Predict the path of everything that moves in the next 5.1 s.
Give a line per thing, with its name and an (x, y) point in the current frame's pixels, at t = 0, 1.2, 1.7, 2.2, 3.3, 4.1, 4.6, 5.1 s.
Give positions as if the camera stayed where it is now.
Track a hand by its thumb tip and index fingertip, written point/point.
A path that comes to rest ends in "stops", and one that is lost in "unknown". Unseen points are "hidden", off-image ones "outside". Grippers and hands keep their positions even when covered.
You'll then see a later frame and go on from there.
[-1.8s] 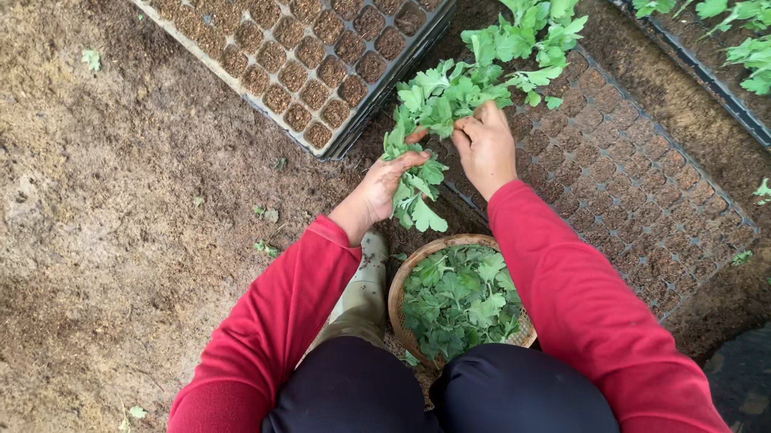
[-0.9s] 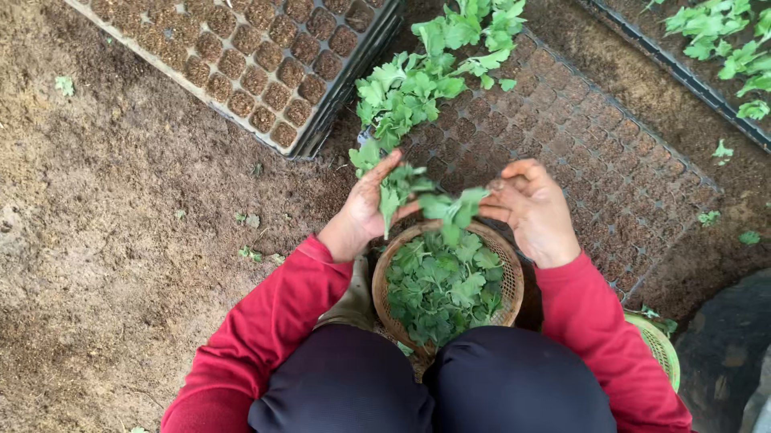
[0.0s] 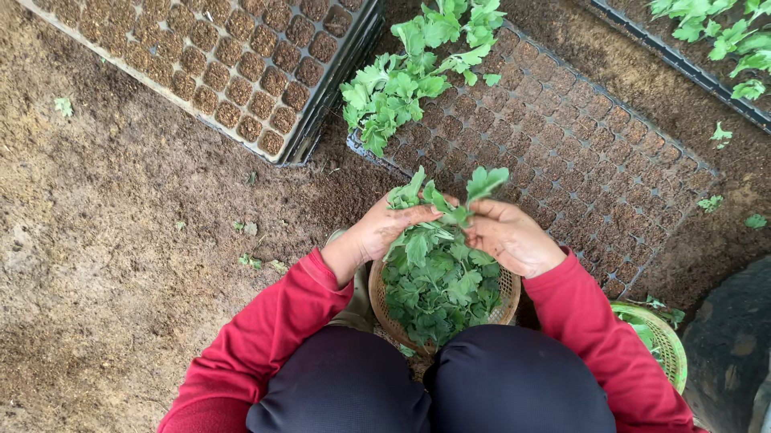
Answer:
bunch of green leafy cuttings: (418, 216) (383, 205) (355, 212) (392, 209) (444, 162) (462, 143) (470, 42) (487, 49)
green leafy cutting: hidden hidden hidden hidden hidden (533, 5) outside hidden
left hand: (446, 212)/(453, 201) (392, 198)/(403, 196) (355, 189)/(370, 188) (386, 175)/(403, 176) (460, 187)/(460, 163) (491, 127)/(496, 116) (475, 16)/(486, 12) (477, 21)/(487, 21)
right hand: (471, 225)/(459, 215) (453, 245)/(439, 223) (397, 135)/(394, 135) (420, 174)/(415, 160) (477, 262)/(481, 237) (525, 22)/(534, 19) (506, 17)/(507, 19) (484, 83)/(499, 70)

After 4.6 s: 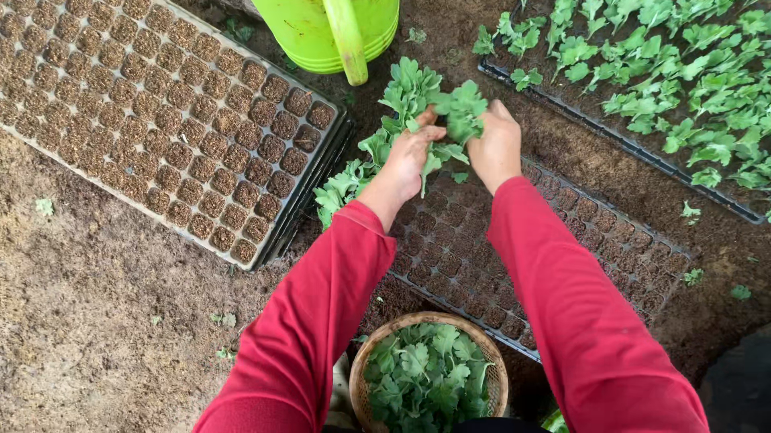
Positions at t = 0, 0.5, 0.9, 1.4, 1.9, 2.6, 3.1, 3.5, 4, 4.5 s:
bunch of green leafy cuttings: (436, 150) (452, 160) (439, 196) (471, 226) (461, 228) (448, 127) hidden hidden hidden hidden
left hand: (439, 129)/(449, 124) (439, 139)/(450, 133) (437, 208)/(461, 203) (455, 271)/(459, 249) (446, 256)/(446, 251) (447, 244)/(451, 200) (461, 355)/(483, 333) outside outside outside
right hand: (470, 124)/(470, 125) (448, 204)/(462, 189) (466, 257)/(458, 257) (473, 261)/(462, 259) (462, 260)/(459, 263) (454, 160)/(455, 161) (714, 394)/(717, 373) outside outside outside

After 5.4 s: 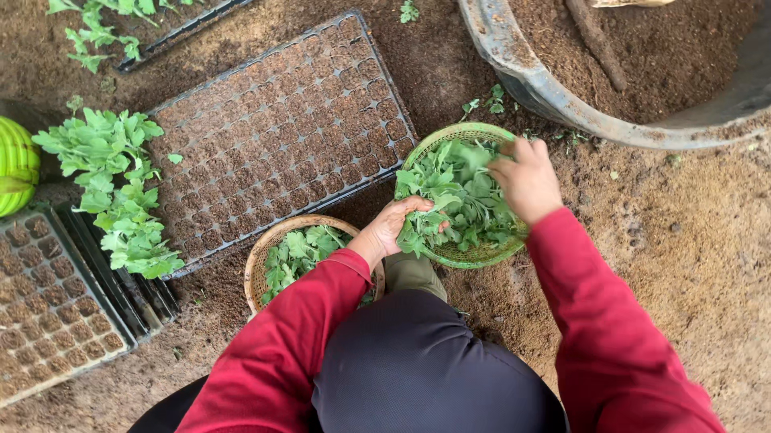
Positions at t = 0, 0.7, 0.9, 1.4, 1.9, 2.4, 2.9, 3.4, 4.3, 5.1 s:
large bunch of green leafy cuttings: (428, 198) (293, 143) (226, 200) (157, 201) (137, 204) (157, 216) (146, 224) (159, 247) (139, 281) (182, 292)
green leafy cutting: hidden hidden (261, 170) (143, 139) (124, 133) hidden hidden hidden hidden hidden
green leafy cutting: hidden hidden hidden hidden hidden hidden (157, 217) (183, 218) (173, 252) hidden
left hand: (428, 209)/(435, 209) (263, 163)/(285, 160) (211, 224)/(229, 220) (141, 216)/(152, 207) (105, 211)/(111, 197) (116, 222)/(127, 211) (107, 238)/(117, 225) (148, 273)/(150, 273) (131, 286)/(120, 287) (167, 311)/(168, 279)
right hand: (495, 167)/(491, 165) (332, 172)/(327, 164) (282, 180)/(274, 176) (157, 150)/(153, 146) (153, 172)/(148, 170) (144, 234)/(135, 236) (168, 224)/(166, 224) (186, 232)/(181, 224) (195, 246)/(188, 249) (139, 211)/(125, 197)

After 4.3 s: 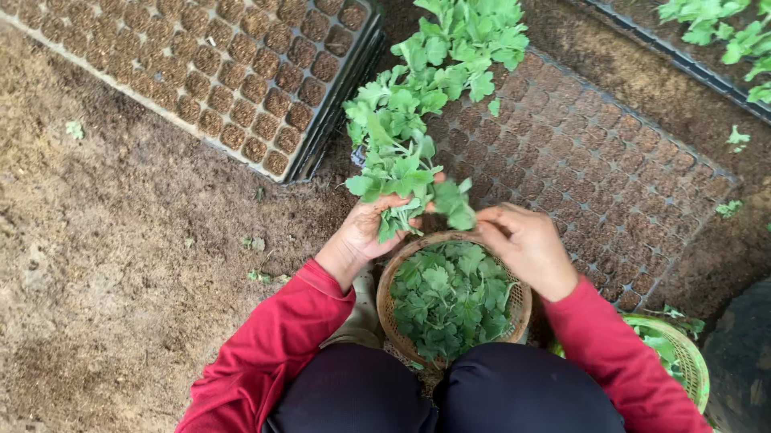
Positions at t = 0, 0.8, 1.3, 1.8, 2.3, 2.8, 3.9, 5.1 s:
large bunch of green leafy cuttings: (395, 183) (392, 216) (416, 232) (411, 223) (406, 224) (362, 194) (421, 190) (398, 194)
left hand: (415, 200)/(408, 191) (391, 236)/(424, 216) (416, 259)/(447, 210) (403, 244)/(425, 226) (416, 241)/(432, 205) (365, 212)/(397, 166) (414, 203)/(418, 198) (403, 202)/(402, 182)
right hand: (480, 224)/(472, 219) (456, 129)/(456, 102) (463, 233)/(455, 221) (470, 230)/(472, 224) (474, 242)/(459, 228) (441, 121)/(445, 122) (466, 216)/(464, 199) (482, 256)/(472, 237)

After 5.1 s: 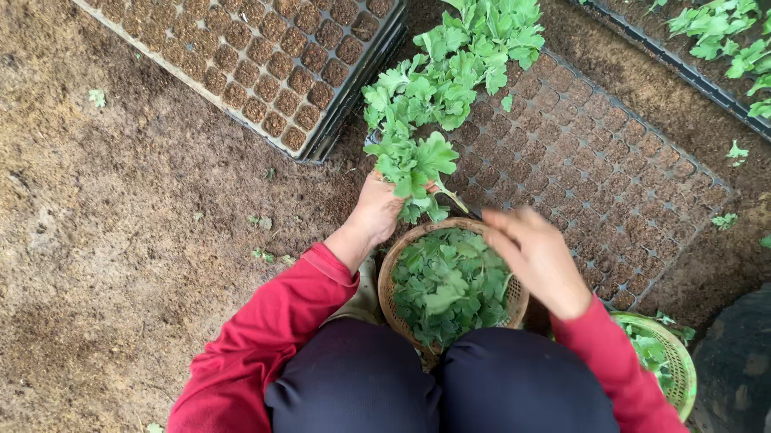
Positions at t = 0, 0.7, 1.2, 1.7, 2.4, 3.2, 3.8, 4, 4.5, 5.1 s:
large bunch of green leafy cuttings: (416, 171) (381, 166) (410, 182) (424, 176) (393, 207) (476, 180) (485, 171) (480, 179) (490, 163) (498, 132)
left hand: (420, 178)/(420, 160) (384, 154)/(392, 151) (402, 152)/(407, 149) (439, 187)/(442, 185) (406, 204)/(420, 208) (478, 188)/(470, 174) (497, 180)/(483, 168) (481, 184)/(475, 175) (518, 178)/(498, 164) (532, 149)/(513, 141)
right hand: (494, 233)/(485, 215) (436, 140)/(440, 139) (430, 205)/(434, 201) (470, 205)/(469, 202) (429, 159)/(430, 153) (499, 207)/(502, 196) (497, 206)/(516, 189) (523, 199)/(520, 192) (525, 195)/(507, 202) (527, 170)/(523, 158)

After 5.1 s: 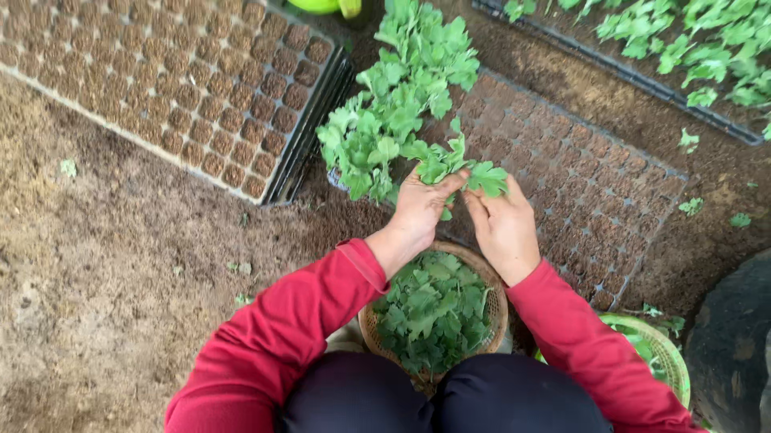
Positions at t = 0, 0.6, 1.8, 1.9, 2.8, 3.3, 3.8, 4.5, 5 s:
large bunch of green leafy cuttings: (440, 162) (452, 46) (459, 129) (455, 135) (435, 162) (435, 175) (409, 191) (467, 135) (454, 108)
green leafy cutting: (487, 179) (512, 51) hidden hidden hidden hidden hidden hidden hidden
left hand: (473, 176)/(456, 169) (467, 40)/(468, 45) (478, 122)/(497, 128) (462, 132)/(482, 143) (443, 171)/(462, 179) (451, 196)/(453, 179) (422, 201)/(427, 180) (491, 141)/(473, 124) (459, 221)/(451, 186)
right hand: (472, 196)/(467, 185) (509, 72)/(508, 65) (463, 171)/(472, 144) (462, 172)/(464, 155) (444, 209)/(445, 204) (455, 211)/(451, 205) (474, 85)/(474, 85) (482, 162)/(479, 162) (463, 119)/(459, 100)

